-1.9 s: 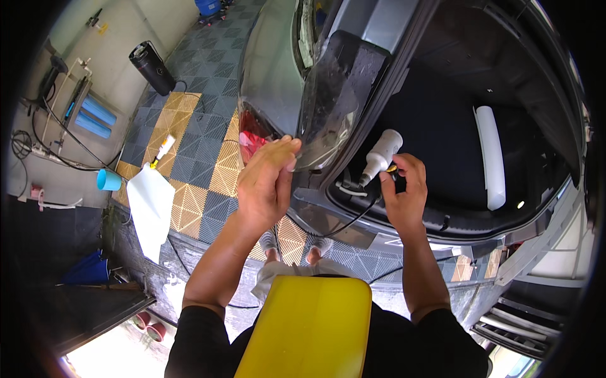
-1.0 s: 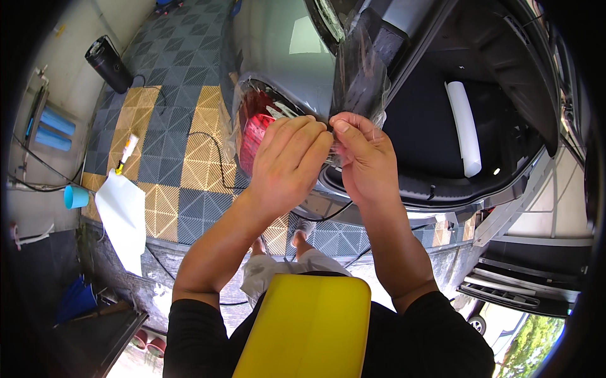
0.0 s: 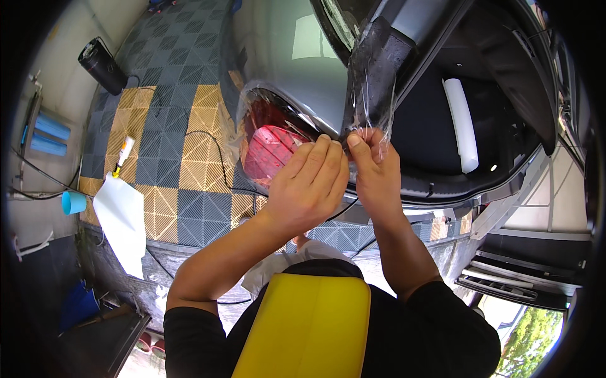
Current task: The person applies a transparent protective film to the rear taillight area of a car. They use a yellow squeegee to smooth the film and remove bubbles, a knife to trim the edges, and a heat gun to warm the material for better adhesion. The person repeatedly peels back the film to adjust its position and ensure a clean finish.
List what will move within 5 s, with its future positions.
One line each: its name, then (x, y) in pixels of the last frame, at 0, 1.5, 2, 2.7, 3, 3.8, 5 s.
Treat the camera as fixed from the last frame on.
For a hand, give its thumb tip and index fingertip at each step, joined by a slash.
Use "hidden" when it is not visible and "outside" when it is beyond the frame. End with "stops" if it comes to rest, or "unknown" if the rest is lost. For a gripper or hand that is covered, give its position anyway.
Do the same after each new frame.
yellow squeegee: (306, 326) (303, 324) (350, 127) (333, 57) (381, 135) (324, 76) (374, 121)
transparent protective film sheet: (336, 121) (312, 108) (319, 100) (320, 91) (310, 86) (284, 82) (293, 79)
left hand: (332, 177)/(339, 152) (328, 172)/(324, 142) (347, 180)/(341, 148) (356, 183)/(348, 153) (351, 182)/(346, 155) (342, 199)/(348, 168) (193, 246)/(188, 234)
right hand: (351, 135)/(347, 139) (388, 363)/(386, 367) (364, 142)/(348, 130) (339, 72)/(304, 66) (375, 142)/(345, 129) (315, 100)/(320, 87) (368, 146)/(361, 125)

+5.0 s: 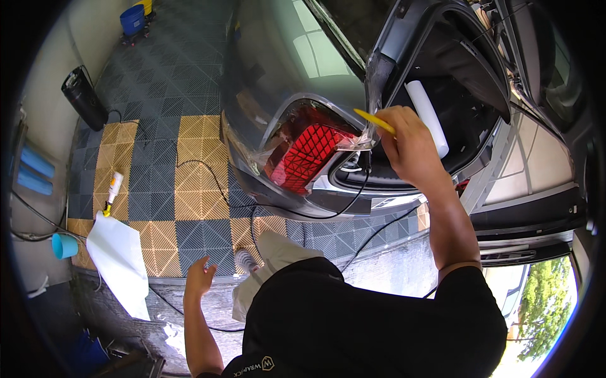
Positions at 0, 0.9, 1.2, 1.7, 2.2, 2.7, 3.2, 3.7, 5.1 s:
yellow squeegee: (375, 121) (356, 113) (206, 82) (206, 35) (206, 35) (206, 35) (206, 35) (206, 35) (291, 112)
transparent protective film sheet: (312, 94) (312, 94) (312, 94) (286, 103) (294, 115) (292, 115) (306, 110) (320, 103) (320, 102)
left hand: (216, 265)/(207, 255) (221, 96)/(231, 93) (240, 82)/(253, 84) (315, 120)/(314, 130) (317, 120)/(313, 127) (314, 116)/(318, 117) (323, 112)/(330, 112) (331, 113)/(336, 114) (324, 131)/(328, 142)
right hand: (382, 133)/(376, 120) (354, 119)/(359, 102) (205, 82)/(226, 60) (248, 128)/(270, 139) (291, 136)/(294, 146) (283, 138)/(289, 138) (295, 124)/(300, 127) (306, 117)/(306, 120) (285, 110)/(283, 119)

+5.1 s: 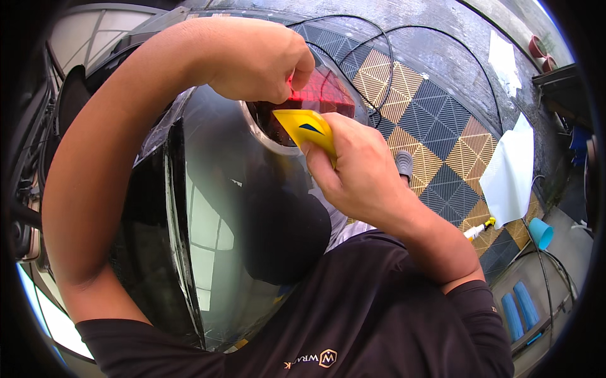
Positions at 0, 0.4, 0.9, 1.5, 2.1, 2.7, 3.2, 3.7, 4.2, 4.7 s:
yellow squeegee: (309, 130) (294, 118) (274, 95) (263, 46) (253, 79) (316, 15) outside outside stops
transparent protective film sheet: (256, 132) (236, 131) (236, 131) (236, 131) (236, 131) (275, 146) (298, 152) (298, 159) (303, 167) (300, 154)
left hand: (277, 91)/(280, 81) (175, 32)/(180, 22) (123, 58)/(127, 46) (248, 180)/(243, 166) (392, 152)/(384, 150) (315, 140)/(305, 150) (341, 133)/(340, 121) (332, 155)/(329, 143) (348, 153)/(344, 146) (330, 140)/(323, 133)
right hand: (308, 148)/(317, 139) (292, 134)/(300, 128) (279, 110)/(299, 99) (277, 36)/(254, 41) (262, 64)/(242, 80) (308, 11)/(292, 32) unknown

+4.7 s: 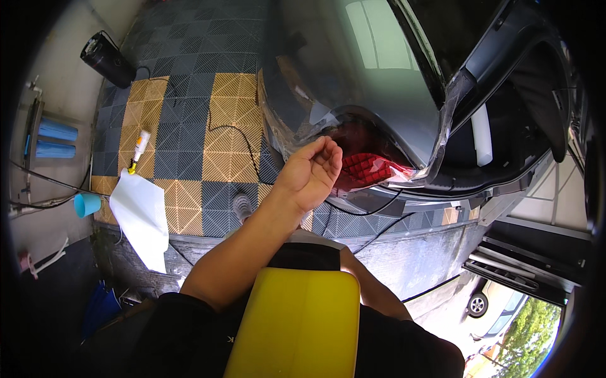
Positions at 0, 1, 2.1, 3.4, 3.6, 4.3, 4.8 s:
transparent protective film sheet: (336, 115) (326, 111) (325, 121) (340, 113) (343, 112) (351, 103) (352, 101)
slim metal utility knife: hidden (377, 113) (324, 135) (347, 116) (359, 114) (378, 119) (378, 122)
narrow strip of transparent film: hidden hidden hidden (327, 147) (325, 147) (330, 138) (325, 133)
left hand: (316, 138)/(324, 140) (319, 147)/(329, 150) (335, 152)/(345, 154) (324, 156)/(334, 154) (321, 157)/(331, 153) (307, 150)/(320, 142) (302, 147)/(316, 143)
right hand: (324, 253)/(324, 249) (419, 119)/(400, 103) (351, 108)/(336, 116) (390, 98)/(373, 96) (405, 102)/(382, 98) (423, 126)/(400, 113) (423, 133)/(401, 117)

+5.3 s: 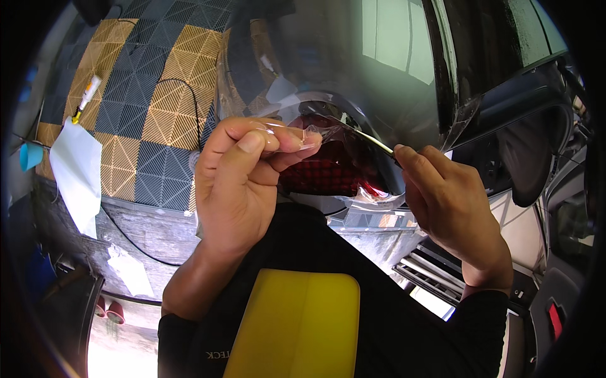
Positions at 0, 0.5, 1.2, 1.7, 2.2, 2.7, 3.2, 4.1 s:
transparent protective film sheet: (327, 85) (324, 79) (324, 79) (324, 79) (324, 79) (324, 79) (324, 79) (293, 64)
slim metal utility knife: (374, 142) (380, 164) (372, 186) (370, 199) (427, 221) hidden hidden hidden
narrow strip of transparent film: (308, 135) (329, 155) (335, 207) (346, 236) hidden hidden hidden hidden
left hand: (246, 135)/(269, 141) (242, 144)/(266, 158) (239, 189)/(268, 205) (310, 254)/(302, 264) (223, 223)/(222, 226) (68, 232)/(69, 232) (47, 242)/(48, 241) (250, 133)/(254, 111)
right hand: (412, 176)/(399, 152) (400, 200)/(396, 172) (377, 218)/(382, 198) (371, 220)/(376, 208) (412, 228)/(405, 216) (296, 249)/(297, 230) (248, 244)/(248, 235) (252, 260)/(247, 249)

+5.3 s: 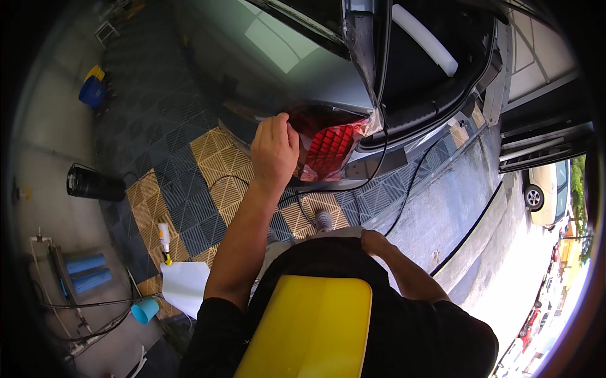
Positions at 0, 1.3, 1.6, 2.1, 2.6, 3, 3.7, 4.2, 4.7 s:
yellow squeegee: (309, 327) (346, 86) (349, 89) (332, 97) (325, 104) (317, 102) (360, 103) (380, 120) (404, 139)
transparent protective film sheet: (294, 99) (295, 98) (300, 91) (296, 97) (276, 108) (268, 133) (294, 102) stops
left hand: (286, 125)/(286, 117) (293, 125)/(297, 114) (292, 117)/(296, 108) (295, 116)/(295, 110) (283, 129)/(281, 126) (264, 171)/(262, 168) (231, 170)/(232, 168) (245, 63)/(245, 61) (269, 42)/(270, 39)
right hand: (363, 243)/(364, 239) (354, 98)/(360, 82) (359, 100)/(363, 85) (348, 107)/(351, 101) (338, 109)/(343, 106) (320, 109)/(318, 101) (366, 113)/(365, 104) (380, 112)/(392, 107) (391, 125)/(404, 133)

